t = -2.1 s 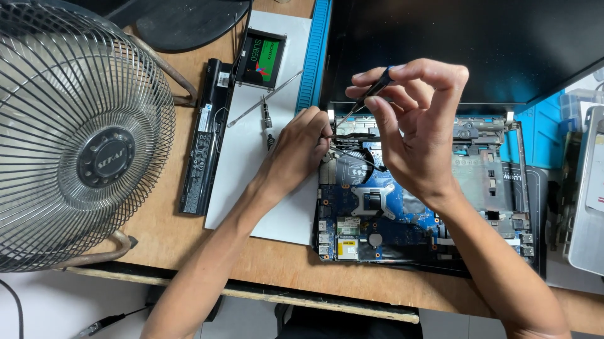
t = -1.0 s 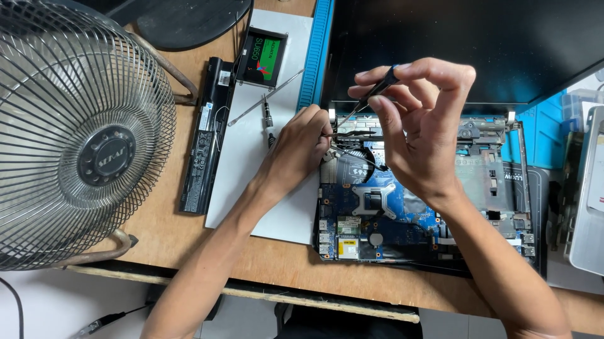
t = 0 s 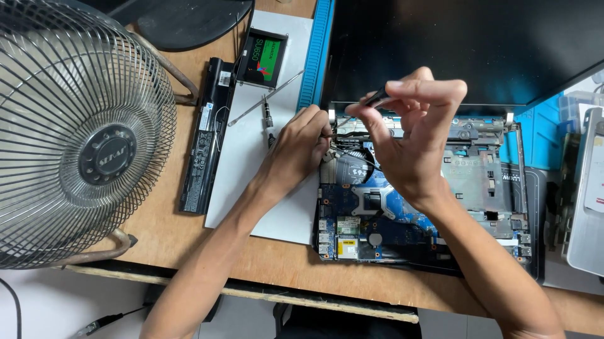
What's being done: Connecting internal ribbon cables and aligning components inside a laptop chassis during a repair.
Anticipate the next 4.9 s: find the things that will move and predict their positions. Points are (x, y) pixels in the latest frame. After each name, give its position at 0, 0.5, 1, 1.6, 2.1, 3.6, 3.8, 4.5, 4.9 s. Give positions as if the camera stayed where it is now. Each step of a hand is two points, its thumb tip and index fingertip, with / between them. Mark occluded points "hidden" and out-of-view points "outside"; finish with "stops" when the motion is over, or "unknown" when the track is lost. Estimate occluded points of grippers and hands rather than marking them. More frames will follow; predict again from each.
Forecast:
blue-capped precision screwdriver: (369, 102) (369, 100) (369, 91) (358, 101) (358, 103) (378, 131) (371, 131) (367, 132) (355, 133)
black cable with silver connector: (360, 157) (360, 157) (360, 157) (360, 157) (360, 157) (355, 148) (352, 147) (352, 147) (344, 147)
left hand: (317, 139)/(323, 137) (323, 139)/(322, 138) (329, 142)/(326, 141) (331, 138)/(331, 146) (335, 137)/(331, 148) (319, 137)/(327, 145) (317, 134)/(328, 143) (315, 142)/(324, 151) (323, 137)/(323, 144)
right hand: (357, 106)/(402, 85) (368, 98)/(401, 85) (375, 88)/(398, 69) (363, 100)/(380, 83) (360, 106)/(385, 98) (374, 149)/(370, 127) (363, 142)/(360, 121) (366, 143)/(365, 124) (351, 143)/(352, 126)

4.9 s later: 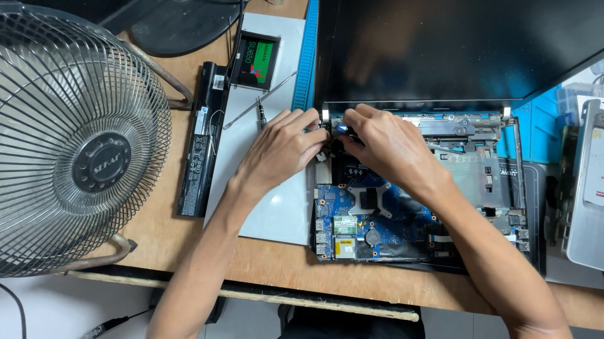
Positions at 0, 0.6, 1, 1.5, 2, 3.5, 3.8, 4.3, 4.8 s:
blue-capped precision screwdriver: (350, 133) (357, 138) (372, 125) (368, 146) (366, 140) (355, 145) (359, 137) stops
left hand: (318, 138)/(319, 144) (325, 136)/(325, 139) (314, 118)/(318, 115) (304, 130)/(311, 146) (302, 126)/(306, 144) (324, 136)/(321, 132) (309, 127)/(318, 132) (314, 140)/(320, 145) (304, 123)/(316, 135)
right hand: (347, 142)/(347, 125) (354, 148)/(353, 137) (369, 139)/(368, 119) (366, 163)/(365, 147) (370, 158)/(368, 146) (352, 162)/(350, 147) (357, 150)/(354, 136) stops

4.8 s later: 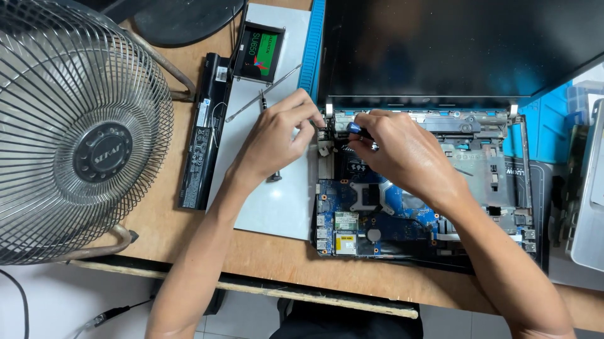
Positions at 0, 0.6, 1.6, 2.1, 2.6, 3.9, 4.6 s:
blue-capped precision screwdriver: (363, 133) (360, 139) (368, 127) (405, 113) (351, 121) (393, 81) (343, 63)
left hand: (306, 117)/(318, 129) (300, 118)/(316, 125) (316, 125)/(325, 118) (311, 117)/(315, 115) (297, 114)/(304, 117) (307, 108)/(316, 107) (301, 122)/(317, 124)
right hand: (360, 148)/(357, 134) (358, 153)/(354, 138) (362, 148)/(363, 128) (383, 114)/(381, 92) (341, 129)/(345, 114) (392, 84)/(440, 69) (353, 78)/(374, 47)

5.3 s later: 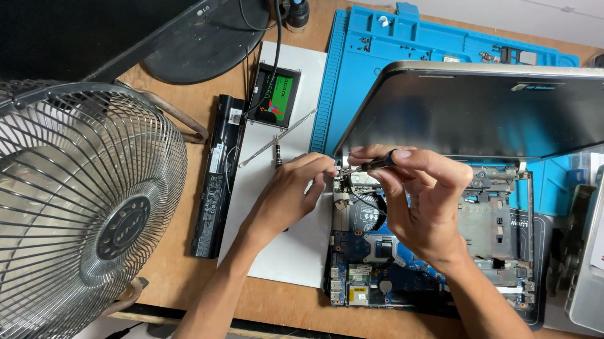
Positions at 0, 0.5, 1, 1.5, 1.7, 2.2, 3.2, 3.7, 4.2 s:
blue-capped precision screwdriver: (374, 164) (377, 162) (375, 164) (375, 167) (372, 170) (375, 181) (364, 173) (507, 210) outside
right hand: (381, 172)/(405, 163) (383, 170)/(408, 161) (380, 173)/(406, 165) (379, 177)/(405, 172) (370, 188)/(406, 173) (363, 191)/(380, 182) (366, 194)/(389, 181) (517, 227)/(524, 198) outside

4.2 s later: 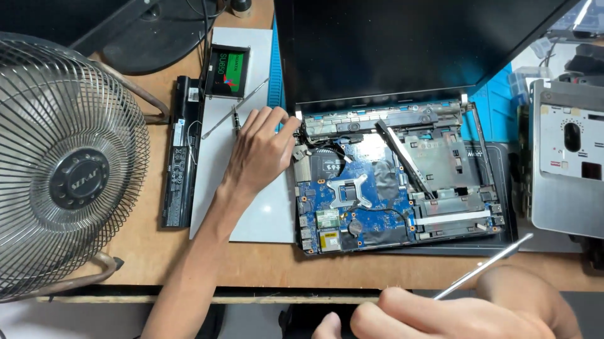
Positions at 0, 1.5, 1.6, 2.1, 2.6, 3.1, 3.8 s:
blue-capped precision screwdriver: (429, 301) hidden (450, 132) stops
long black speaker bar: (406, 160) (406, 160) (406, 160) (399, 129) (400, 131) (398, 128) hidden
left hand: (287, 132)/(295, 126) (288, 134)/(294, 133) (291, 136)/(297, 133) (291, 138)/(307, 137) (287, 135)/(308, 133) (296, 139)/(308, 139) (286, 140)/(298, 145)
right hand: outside/(345, 321) (421, 129)/(426, 106) (389, 140)/(385, 121) (347, 152)/(344, 138) (350, 143)/(348, 137) (357, 136)/(346, 131) (346, 148)/(333, 146)

